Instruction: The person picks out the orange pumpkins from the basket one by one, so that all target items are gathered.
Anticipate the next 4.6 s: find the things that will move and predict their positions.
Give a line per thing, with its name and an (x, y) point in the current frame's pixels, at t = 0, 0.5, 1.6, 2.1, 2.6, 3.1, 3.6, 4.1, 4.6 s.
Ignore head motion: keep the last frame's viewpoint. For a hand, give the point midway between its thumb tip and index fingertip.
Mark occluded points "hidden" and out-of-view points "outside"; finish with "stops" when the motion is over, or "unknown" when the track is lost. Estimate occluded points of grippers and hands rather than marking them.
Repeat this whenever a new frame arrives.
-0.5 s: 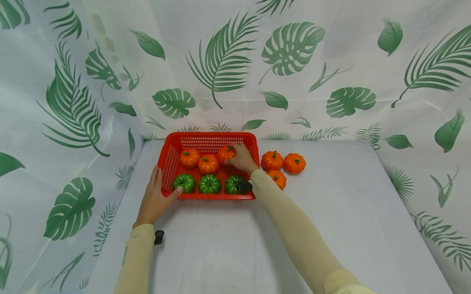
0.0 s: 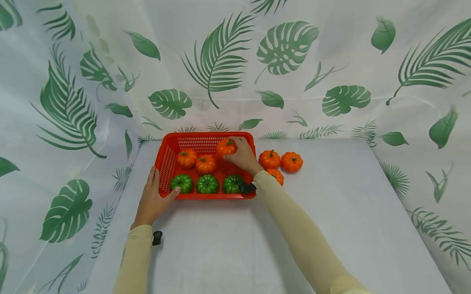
orange pumpkin: (227, 149) (235, 145) (260, 148) (277, 152) (290, 158) (299, 167) (301, 175) (300, 182) (297, 182)
right hand: (233, 147) (241, 144) (266, 146) (282, 150) (296, 157) (304, 166) (308, 174) (307, 181) (305, 181)

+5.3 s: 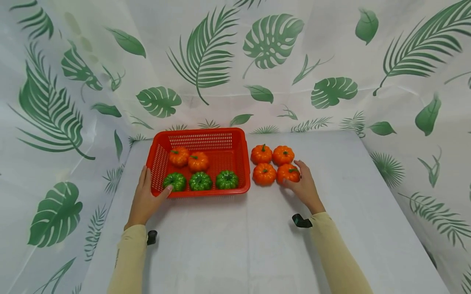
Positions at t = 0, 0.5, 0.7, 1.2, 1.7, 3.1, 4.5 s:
right hand: (297, 170) (295, 163) (292, 159) (277, 147) (256, 140) (217, 140) (203, 153)

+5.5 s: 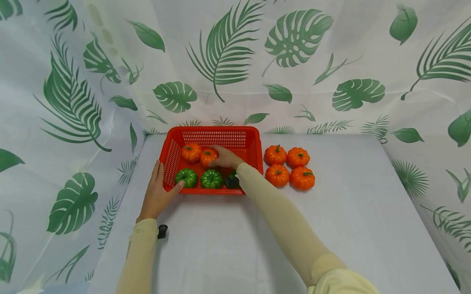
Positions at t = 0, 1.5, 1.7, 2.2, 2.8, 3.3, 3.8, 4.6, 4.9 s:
orange pumpkin: (209, 158) (227, 146) (231, 143) (241, 141) (255, 137) (269, 137) (285, 138) (309, 141) (316, 144)
right hand: (216, 156) (232, 143) (236, 142) (246, 138) (261, 134) (275, 133) (292, 134) (316, 138) (325, 140)

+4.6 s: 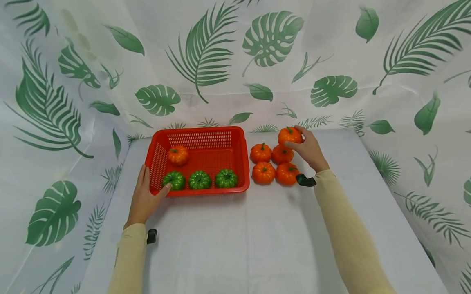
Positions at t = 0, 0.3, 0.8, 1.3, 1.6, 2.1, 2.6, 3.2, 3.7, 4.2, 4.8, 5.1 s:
orange pumpkin: (290, 137) (297, 140) (309, 146) (307, 154) stops
right hand: (298, 134) (306, 136) (318, 143) (317, 151) (316, 152) (315, 151) (317, 151) (315, 142) (299, 131) (278, 128) (259, 125) (250, 125)

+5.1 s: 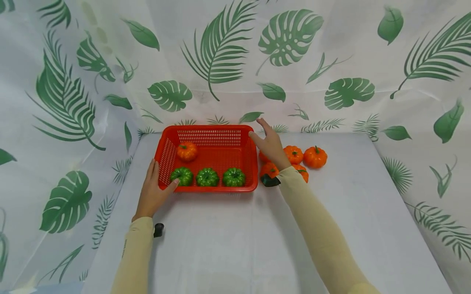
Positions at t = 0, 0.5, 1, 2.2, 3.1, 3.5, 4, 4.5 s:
right hand: (261, 125) (245, 127) (230, 130) (205, 142) (195, 145) stops

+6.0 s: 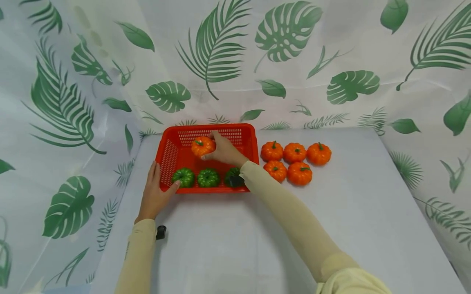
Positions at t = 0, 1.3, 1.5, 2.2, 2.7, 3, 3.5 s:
orange pumpkin: (203, 147) (235, 144) (241, 143) (262, 147) (273, 149) (282, 150) (297, 152)
right hand: (212, 148) (242, 143) (248, 143) (269, 146) (280, 148) (288, 149) (305, 151)

